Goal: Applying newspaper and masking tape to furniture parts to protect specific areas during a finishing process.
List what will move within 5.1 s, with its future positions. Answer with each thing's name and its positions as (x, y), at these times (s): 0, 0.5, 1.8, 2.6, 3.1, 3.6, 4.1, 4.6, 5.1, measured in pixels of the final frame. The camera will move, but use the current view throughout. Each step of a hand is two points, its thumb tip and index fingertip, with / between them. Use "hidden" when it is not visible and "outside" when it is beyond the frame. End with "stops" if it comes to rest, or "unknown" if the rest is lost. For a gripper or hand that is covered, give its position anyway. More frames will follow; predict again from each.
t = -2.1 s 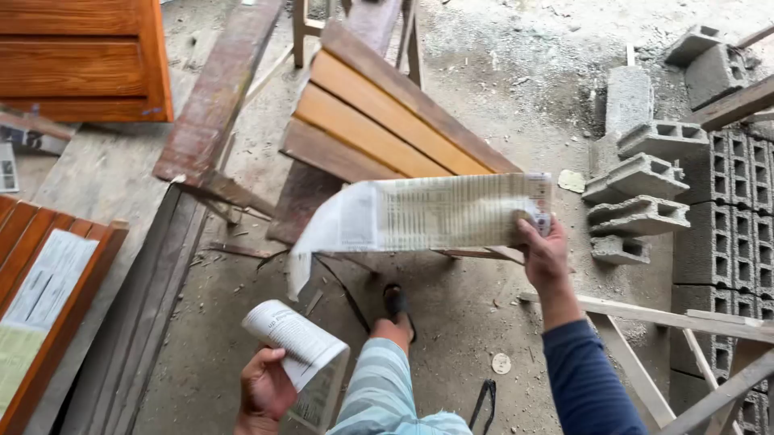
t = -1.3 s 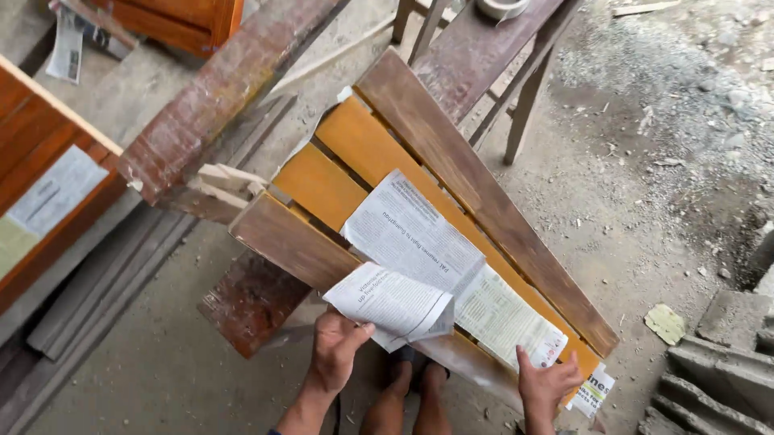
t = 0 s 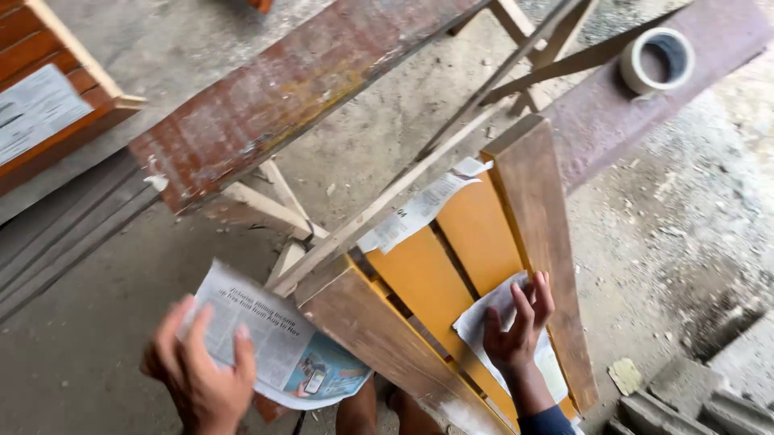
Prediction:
long newspaper strip with pale green table: (514, 344) (503, 338) (484, 324) (482, 319) (474, 315) (436, 331) stops
short newspaper piece with blue advert: (278, 338) (190, 277) stops
left hand: (240, 326)/(205, 307) (339, 283)/(332, 273) (380, 291)/(334, 252) (375, 286)/(337, 253) (336, 230)/(345, 210) (356, 230)/(401, 203) (354, 218)/(392, 191) (345, 212)/(377, 194) (347, 221)/(378, 206)
right hand: (495, 304)/(519, 284) (540, 291)/(552, 291) (389, 303)/(420, 245) (384, 296)/(415, 237) (380, 293)/(408, 236) (349, 284)/(377, 230) (351, 281)/(374, 224) (349, 275)/(373, 220) (343, 273)/(369, 224)

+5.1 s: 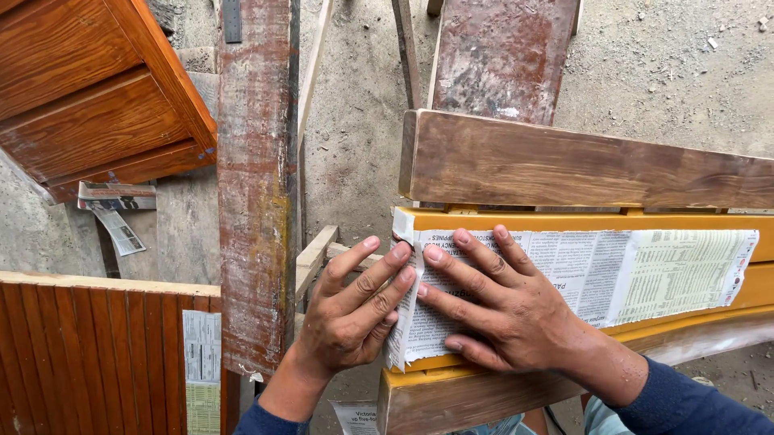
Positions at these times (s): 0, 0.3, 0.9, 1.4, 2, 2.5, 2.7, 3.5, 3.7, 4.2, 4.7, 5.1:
left hand: (402, 308)/(411, 267) (406, 307)/(409, 259) (415, 296)/(416, 248) (422, 299)/(418, 254) (404, 293)/(422, 250) (409, 226)/(408, 201) (412, 226)/(401, 215) (433, 219)/(409, 225) (441, 216)/(405, 222) (390, 237)/(375, 230) (390, 353)/(378, 351) (390, 349)/(379, 342)
right hand: (446, 337)/(421, 286) (441, 332)/(417, 281) (434, 324)/(442, 273) (427, 341)/(422, 278) (438, 311)/(425, 272) (435, 322)/(422, 278) (435, 323)/(423, 279) (437, 320)/(425, 280) (437, 317)/(424, 279) (440, 306)/(428, 265) (400, 332)/(412, 283) (404, 323)/(400, 310)

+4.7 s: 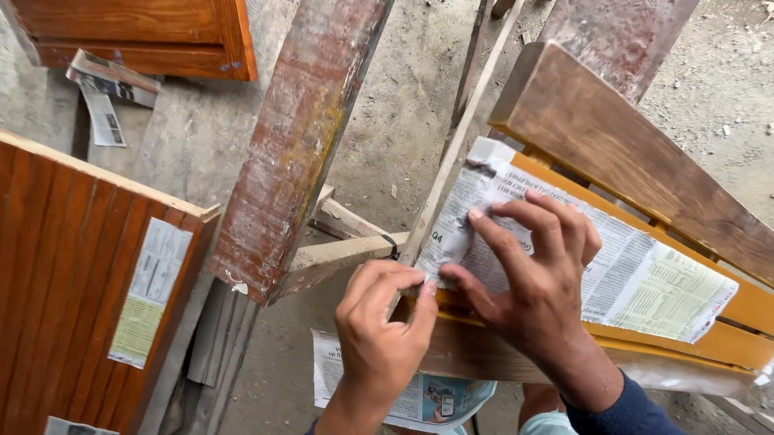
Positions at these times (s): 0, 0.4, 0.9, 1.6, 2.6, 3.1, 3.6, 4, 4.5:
short newspaper piece with blue advert: (405, 393) (405, 393) (405, 393) (405, 393) (346, 419) outside (418, 399) (392, 426) (392, 426)
left hand: (429, 286)/(419, 279) (431, 281)/(423, 270) (428, 284)/(421, 255) (436, 257)/(424, 258) (334, 369)/(322, 356) outside (334, 343)/(323, 342) (358, 413)/(311, 417) outside
right hand: (445, 266)/(476, 217) (445, 261)/(450, 245) (453, 247)/(453, 235) (449, 242)/(451, 230) (399, 414)/(381, 353) outside (676, 279)/(671, 264) outside outside

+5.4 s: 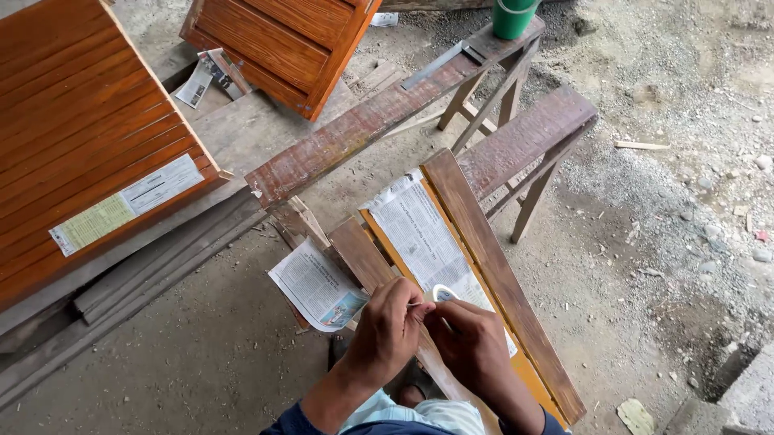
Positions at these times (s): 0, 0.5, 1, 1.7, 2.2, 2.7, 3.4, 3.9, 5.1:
roll of masking tape: (444, 300) (477, 174) (487, 158) stops
small piece of masking tape: (417, 304) (313, 252) (346, 214) (391, 214) (384, 200) (383, 193) hidden hidden hidden
left hand: (435, 306)/(419, 304) (312, 246)/(312, 244) (349, 211)/(349, 210) (365, 200)/(389, 182) (364, 202)/(400, 178) stops
right hand: (427, 321)/(430, 312) (463, 177)/(463, 156) (344, 223)/(353, 227) (397, 211)/(394, 216) (389, 199)/(387, 204) (387, 189)/(399, 196) (373, 193)/(389, 181) (348, 218)/(377, 194) unknown

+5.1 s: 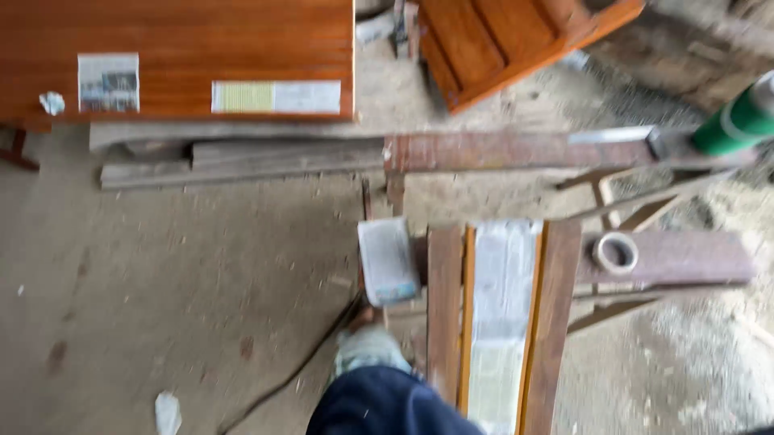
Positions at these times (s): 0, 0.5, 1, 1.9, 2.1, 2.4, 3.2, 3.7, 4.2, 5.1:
long newspaper strip with pale green table: (501, 329) (501, 329) (501, 329) (501, 329) (501, 329) (501, 329) (501, 329) (490, 379) (508, 421) outside
short newspaper piece with blue advert: (388, 260) (388, 260) (376, 295) outside outside outside outside outside outside outside
roll of masking tape: (616, 253) (616, 253) (588, 282) outside outside outside outside outside outside outside

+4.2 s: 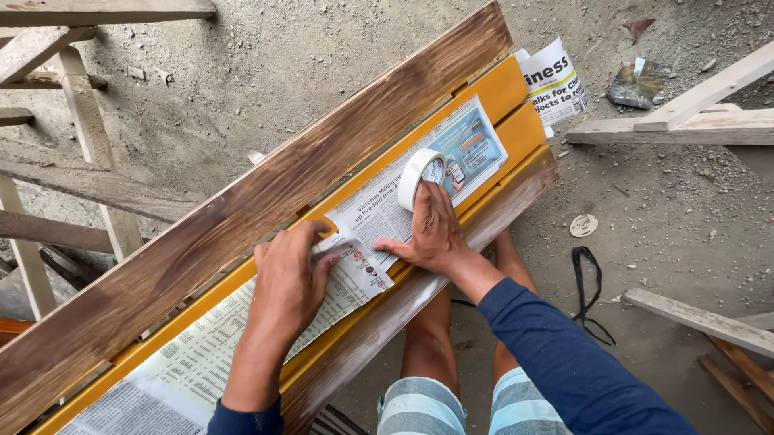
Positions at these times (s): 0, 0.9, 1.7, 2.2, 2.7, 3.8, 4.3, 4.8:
long newspaper strip with pale green table: (212, 350) (201, 330) stops
short newspaper piece with blue advert: (405, 187) (401, 162) stops
roll of masking tape: (422, 179) (389, 213) (417, 233) (408, 235) (395, 191) (427, 190) (416, 207) (415, 203)
left hand: (334, 257)/(325, 232) (354, 260)/(350, 231) (361, 259)/(361, 240) (355, 244)/(349, 239) (344, 242)/(346, 230) (366, 243)/(339, 219) (361, 244)/(330, 209) (346, 236)/(339, 224)
right hand: (376, 246)/(412, 178) (389, 243)/(384, 218) (382, 251)/(385, 224) (379, 256)/(372, 243) (365, 232)/(358, 204) (390, 213)/(400, 200) (357, 219)/(369, 224) (350, 214)/(364, 221)

